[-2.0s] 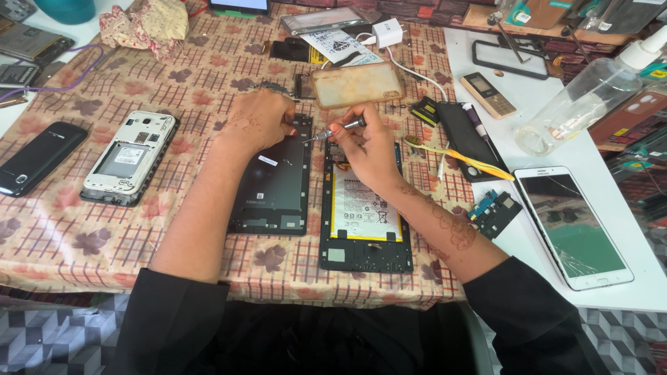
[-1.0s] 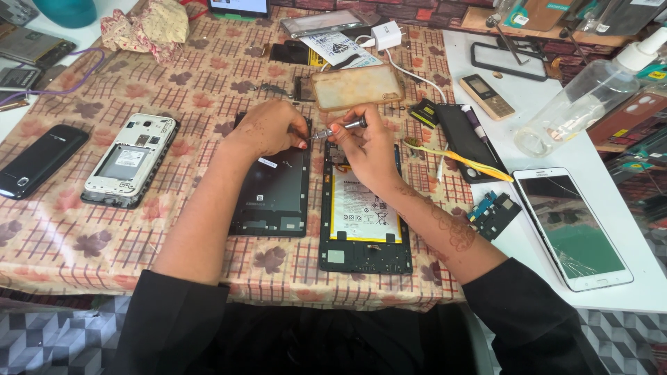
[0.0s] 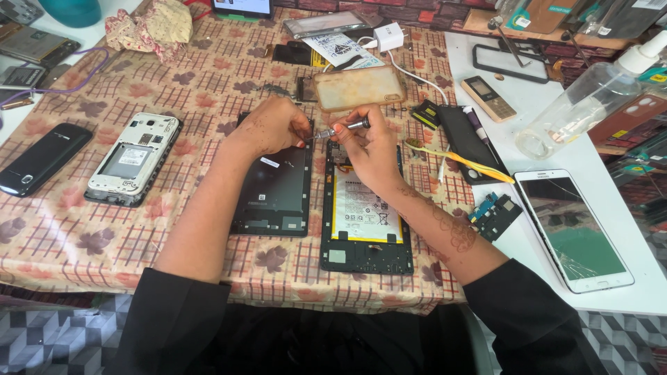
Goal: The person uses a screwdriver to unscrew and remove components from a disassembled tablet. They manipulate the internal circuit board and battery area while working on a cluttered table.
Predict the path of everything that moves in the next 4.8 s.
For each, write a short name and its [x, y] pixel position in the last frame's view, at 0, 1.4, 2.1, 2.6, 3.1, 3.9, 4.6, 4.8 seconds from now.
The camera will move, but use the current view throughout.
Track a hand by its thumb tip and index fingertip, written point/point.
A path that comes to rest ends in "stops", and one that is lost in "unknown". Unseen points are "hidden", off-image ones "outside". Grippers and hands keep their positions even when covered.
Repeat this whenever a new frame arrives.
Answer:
silver precision screwdriver: [340, 129] [336, 132] [334, 133] [334, 134] [337, 131] [392, 97] [376, 109] [376, 110]
left hand: [298, 145]/[306, 135] [288, 130]/[305, 128] [285, 130]/[301, 127] [288, 133]/[306, 131] [290, 134]/[306, 130] [328, 154]/[329, 132] [334, 179]/[342, 144] [334, 179]/[342, 144]
right hand: [338, 128]/[350, 122] [335, 129]/[345, 123] [332, 132]/[343, 126] [332, 133]/[342, 126] [335, 129]/[346, 123] [386, 92]/[416, 68] [368, 105]/[393, 78] [368, 106]/[393, 79]

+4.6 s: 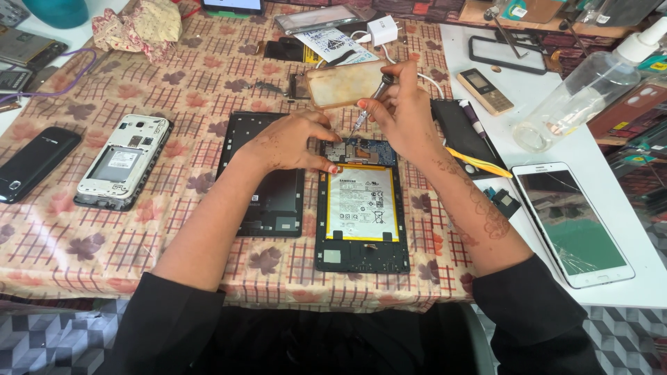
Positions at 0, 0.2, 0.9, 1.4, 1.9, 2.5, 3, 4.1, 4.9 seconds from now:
silver precision screwdriver: [370, 105] [370, 105] [378, 107] [377, 110] [377, 111] [391, 104] [389, 103] [370, 108] [369, 109]
right hand: [361, 101]/[386, 73] [362, 102]/[387, 74] [375, 94]/[399, 76] [375, 96]/[398, 80] [375, 96]/[399, 81] [398, 89]/[409, 86] [374, 114]/[423, 73] [360, 120]/[388, 69] [359, 119]/[387, 72]

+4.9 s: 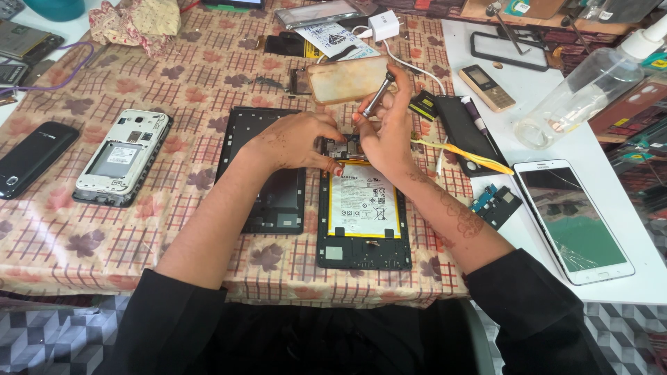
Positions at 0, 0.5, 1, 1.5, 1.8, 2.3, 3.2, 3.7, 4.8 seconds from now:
silver precision screwdriver: [371, 104] [362, 101] [359, 104] [359, 103] [363, 99] [361, 99] [359, 107] stops
left hand: [335, 178]/[340, 142] [333, 179]/[338, 143] [323, 156]/[329, 141] [292, 131]/[298, 126] [283, 131]/[287, 128] [300, 133]/[302, 128] [334, 175]/[338, 147] stops
right hand: [360, 114]/[389, 66] [356, 110]/[371, 64] [355, 116]/[370, 71] [349, 118]/[373, 73] [354, 109]/[375, 66] [349, 114]/[376, 68] [353, 117]/[370, 78] [357, 118]/[367, 83] [360, 118]/[366, 77]

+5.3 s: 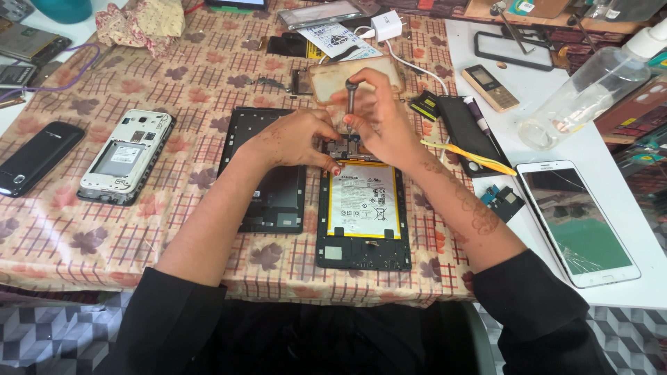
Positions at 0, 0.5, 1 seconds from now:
right hand: [343, 116]/[354, 83] [349, 113]/[371, 73] [347, 129]/[370, 79]

